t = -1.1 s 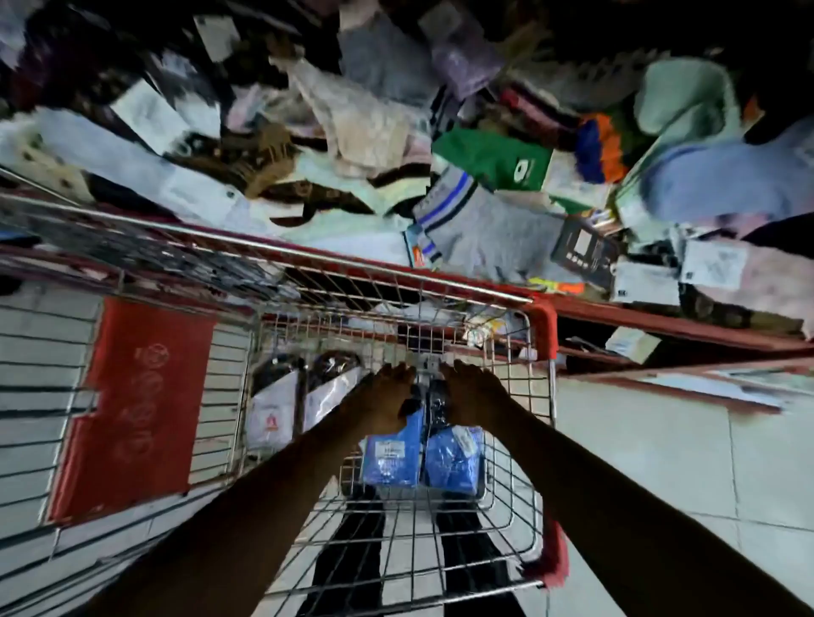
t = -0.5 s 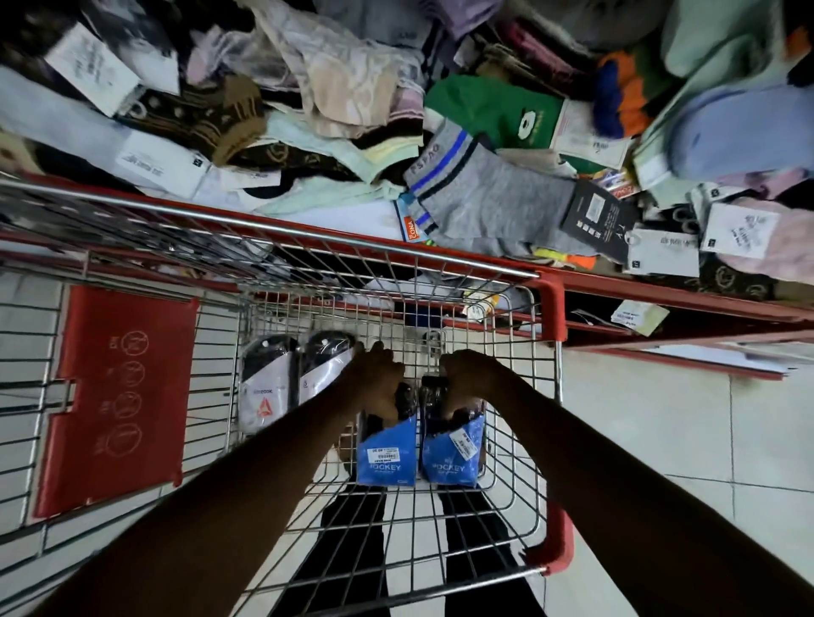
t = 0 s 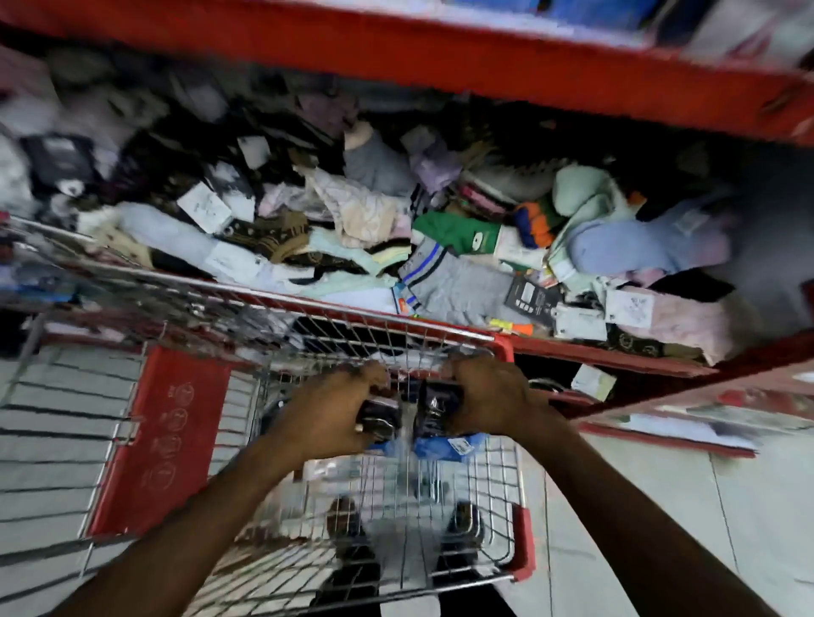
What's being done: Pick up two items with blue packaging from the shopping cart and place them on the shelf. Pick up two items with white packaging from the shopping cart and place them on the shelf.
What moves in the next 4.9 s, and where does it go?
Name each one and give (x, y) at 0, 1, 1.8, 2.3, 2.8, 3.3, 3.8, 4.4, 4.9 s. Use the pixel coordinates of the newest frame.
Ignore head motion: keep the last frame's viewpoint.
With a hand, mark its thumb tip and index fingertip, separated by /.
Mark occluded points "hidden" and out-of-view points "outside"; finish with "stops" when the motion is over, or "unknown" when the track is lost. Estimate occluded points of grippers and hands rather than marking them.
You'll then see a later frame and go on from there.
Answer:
blue Jockey sock pack: (379, 427) outside outside outside outside stops
blue Jockey sock pack: (445, 424) outside outside outside outside stops
white Reebok sock pack: (271, 417) (271, 417) (271, 417) (271, 417) (271, 417) (271, 417) (271, 417) (273, 464) (261, 462)
white Reebok sock pack: (330, 433) (330, 433) (330, 433) (330, 433) (330, 433) (330, 433) (330, 433) (328, 452) (320, 442)
left hand: (384, 439)/(387, 387) outside outside outside outside (308, 334)/(300, 266) (276, 434)/(283, 381) (273, 450)/(293, 412) (271, 449)/(270, 425)
right hand: (436, 418)/(442, 385) outside outside outside outside (397, 306)/(392, 220) (321, 420)/(330, 376) (322, 442)/(340, 409) (310, 444)/(330, 388)

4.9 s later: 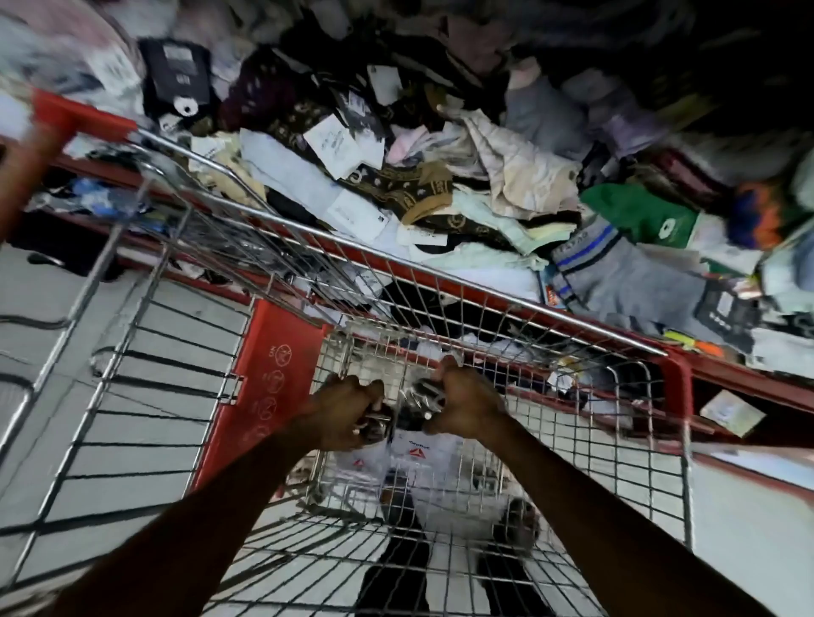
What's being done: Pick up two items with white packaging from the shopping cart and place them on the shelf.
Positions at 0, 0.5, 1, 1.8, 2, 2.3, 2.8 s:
white Reebok sock pack: (362, 445) (377, 238) hidden hidden outside outside outside
white Reebok sock pack: (424, 433) (591, 229) hidden hidden outside outside outside
left hand: (373, 433)/(373, 405) (360, 250)/(404, 79) unknown
right hand: (419, 436)/(439, 374) (587, 244)/(592, 115) unknown

